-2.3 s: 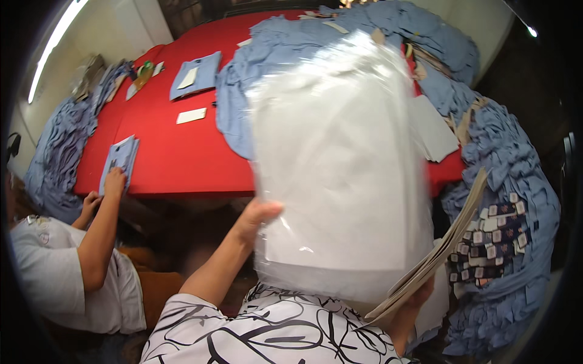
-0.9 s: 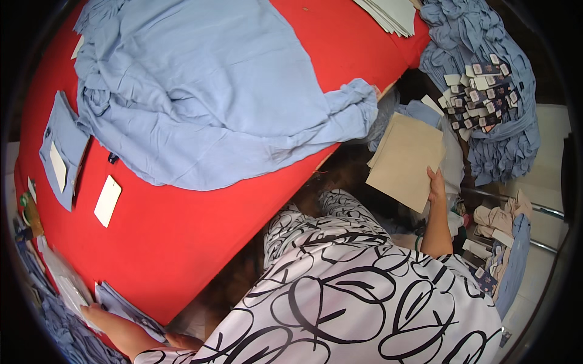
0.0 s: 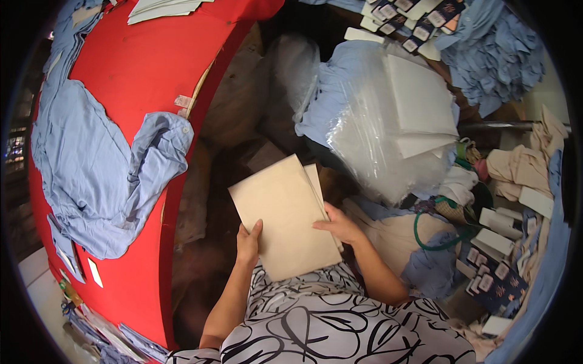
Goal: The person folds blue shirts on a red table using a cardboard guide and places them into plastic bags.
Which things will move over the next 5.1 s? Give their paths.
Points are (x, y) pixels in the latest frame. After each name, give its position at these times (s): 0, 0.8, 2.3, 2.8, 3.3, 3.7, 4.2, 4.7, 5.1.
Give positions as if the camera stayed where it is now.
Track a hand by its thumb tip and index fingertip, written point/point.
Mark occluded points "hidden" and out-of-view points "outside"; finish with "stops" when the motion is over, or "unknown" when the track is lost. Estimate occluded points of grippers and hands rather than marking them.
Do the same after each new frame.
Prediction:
stack of tan cardboard sheets: (284, 217) (308, 198) (298, 214) (396, 174) (402, 104) (406, 168) (419, 119) (415, 124) (390, 103)
plastic bag with white sheet: (264, 157) (264, 157) (260, 173) (253, 153) (342, 75) (344, 122) (372, 125) (361, 128) (335, 122)
thick stack of plastic bags and white sheets: (401, 123) (401, 123) (401, 123) (401, 123) (401, 123) (401, 123) (401, 123) (409, 67) (416, 75)
left hand: (262, 223)/(254, 215) (259, 173)/(258, 178) (256, 181)/(252, 176) (207, 208)/(209, 197) (362, 24)/(356, 29) (365, 76)/(363, 76) (361, 81)/(361, 86) (352, 93)/(353, 92) (345, 91)/(343, 93)
right hand: (312, 224)/(309, 205) (321, 215)/(329, 210) (311, 223)/(314, 214) (421, 211)/(428, 198) (404, 114)/(413, 120) (418, 174)/(426, 164) (425, 129)/(432, 125) (415, 140)/(419, 137) (395, 142)/(402, 132)

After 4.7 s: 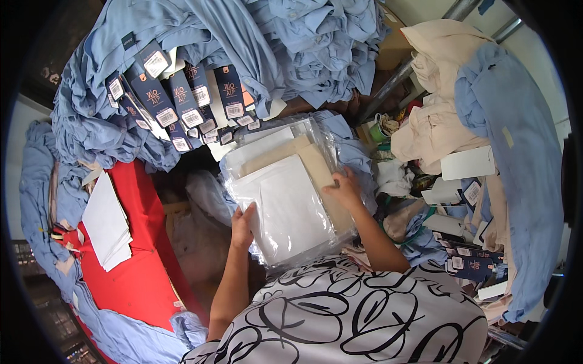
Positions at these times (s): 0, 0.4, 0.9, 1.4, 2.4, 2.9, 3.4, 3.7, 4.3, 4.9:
stack of tan cardboard sheets: (314, 177) (281, 189) (302, 179) (263, 204) (272, 210) (272, 210) (268, 213) (265, 215) (265, 215) (259, 176)
plastic bag with white sheet: (284, 211) (267, 222) (275, 212) (251, 231) (251, 222) (252, 225) (248, 224) (246, 226) (248, 225) (270, 224)
thick stack of plastic bags and white sheets: (269, 147) (278, 152) (276, 151) (254, 164) (258, 176) (259, 179) (256, 178) (255, 179) (256, 177) (247, 157)
clear empty plastic bags: hidden (366, 182) (366, 182) (366, 182) (312, 170) (316, 182) (294, 179) (286, 178) (292, 176) (348, 150)
left hand: (253, 206)/(255, 200) (248, 209)/(251, 203) (249, 208)/(251, 204) (232, 223)/(235, 215) (231, 221)/(229, 216) (230, 222)/(228, 216) (231, 221)/(230, 216) (232, 222)/(232, 216) (230, 222)/(230, 216) (248, 218)/(245, 212)
right hand: (323, 192)/(327, 181) (298, 229)/(300, 213) (312, 200)/(314, 190) (285, 235)/(283, 224) (312, 191)/(324, 176) (337, 190)/(335, 187) (301, 185)/(307, 169) (296, 194)/(297, 190) (303, 193)/(300, 194) (355, 168)/(349, 164)

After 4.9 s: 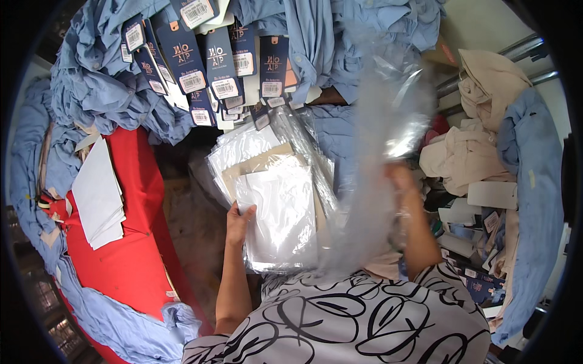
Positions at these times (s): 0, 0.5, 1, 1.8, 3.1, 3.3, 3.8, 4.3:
stack of tan cardboard sheets: (273, 164) (268, 162) (299, 142) hidden hidden hidden hidden hidden
plastic bag with white sheet: (278, 217) (294, 209) (317, 185) hidden hidden hidden hidden hidden
thick stack of plastic bags and white sheets: (264, 141) (259, 142) (293, 123) (293, 123) hidden hidden hidden hidden
clear empty plastic bags: (383, 155) (320, 184) (334, 184) (145, 312) outside outside outside outside
left hand: (255, 207)/(252, 200) (274, 198)/(252, 194) (297, 173)/(264, 155) (184, 352)/(155, 341) outside outside outside outside
right hand: (378, 172)/(372, 167) (333, 177)/(333, 170) (368, 164)/(369, 153) (192, 317)/(170, 297) outside outside outside unknown

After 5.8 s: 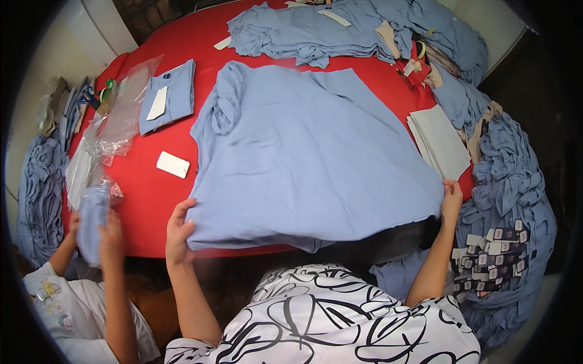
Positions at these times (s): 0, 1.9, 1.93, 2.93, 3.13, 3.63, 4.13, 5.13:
light blue shirt with hang tag: (305, 159) (305, 140) (305, 140) (305, 140) (305, 140) (305, 140) (295, 157) (322, 183)
single tan and white cardboard sheet: (441, 141) (442, 140) (440, 138) (239, 160) (240, 159) (236, 154) (197, 154) (197, 154)
left hand: (197, 220)/(193, 194) (218, 190)/(208, 177) (216, 190)/(207, 177) (208, 218)/(194, 203) (207, 213)/(193, 198) (249, 169)/(225, 150) (224, 173)/(212, 159) (235, 181)/(227, 157)
right hand: (444, 183)/(445, 181) (427, 156)/(433, 148) (428, 155)/(432, 147) (231, 132)/(226, 126) (231, 133)/(226, 127) (241, 98)/(240, 89) (222, 150)/(216, 137) (407, 136)/(404, 119)

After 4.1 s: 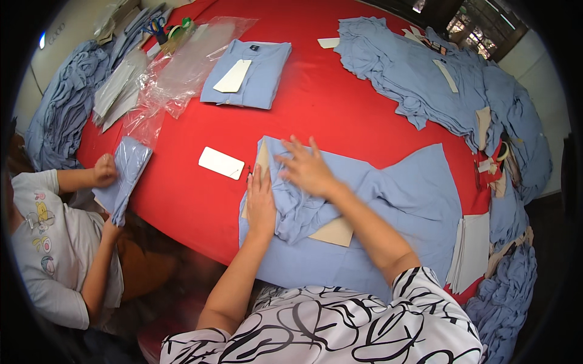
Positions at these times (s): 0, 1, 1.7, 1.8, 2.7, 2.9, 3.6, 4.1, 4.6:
light blue shirt with hang tag: (351, 209) (355, 229) (357, 229) (354, 232) (359, 220) (362, 209) (364, 204) (357, 199) (357, 201)
left hand: (274, 190)/(268, 169) (282, 206)/(285, 178) (282, 209)/(284, 198) (283, 211)/(282, 198) (276, 184)/(277, 184) (271, 193)/(266, 178) (261, 171)/(253, 165) (275, 173)/(268, 163) (272, 166)/(278, 147)
right hand: (283, 170)/(282, 149) (450, 231)/(456, 215) (328, 264)/(325, 248) (335, 286)/(325, 276) (331, 205)/(331, 203) (393, 224)/(402, 216) (442, 200)/(449, 194) (363, 114)/(376, 105) (389, 216)/(376, 213)

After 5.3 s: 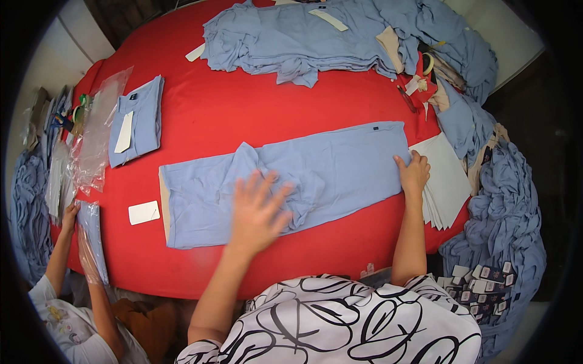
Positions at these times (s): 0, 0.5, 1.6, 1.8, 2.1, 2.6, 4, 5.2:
light blue shirt with hang tag: (287, 182) (290, 180) (252, 185) (249, 187) (211, 206) (214, 198) (229, 230) (254, 216)
single tan and white cardboard sheet: (165, 205) (165, 205) (165, 205) (165, 205) (165, 205) (160, 183) (209, 186) (240, 161)
left hand: (278, 207)/(279, 184) (301, 212)/(298, 183) (258, 208)/(255, 193) (297, 195)/(295, 180) (246, 174)/(235, 163) (172, 208)/(164, 208) (138, 200)/(138, 172) (222, 252)/(219, 248)
right hand: (400, 158)/(413, 151) (406, 181)/(415, 183) (341, 185)/(357, 171) (334, 187)/(345, 168) (308, 226)/(300, 190) (247, 171)/(255, 143) (324, 148)/(305, 141) (277, 149)/(287, 153)

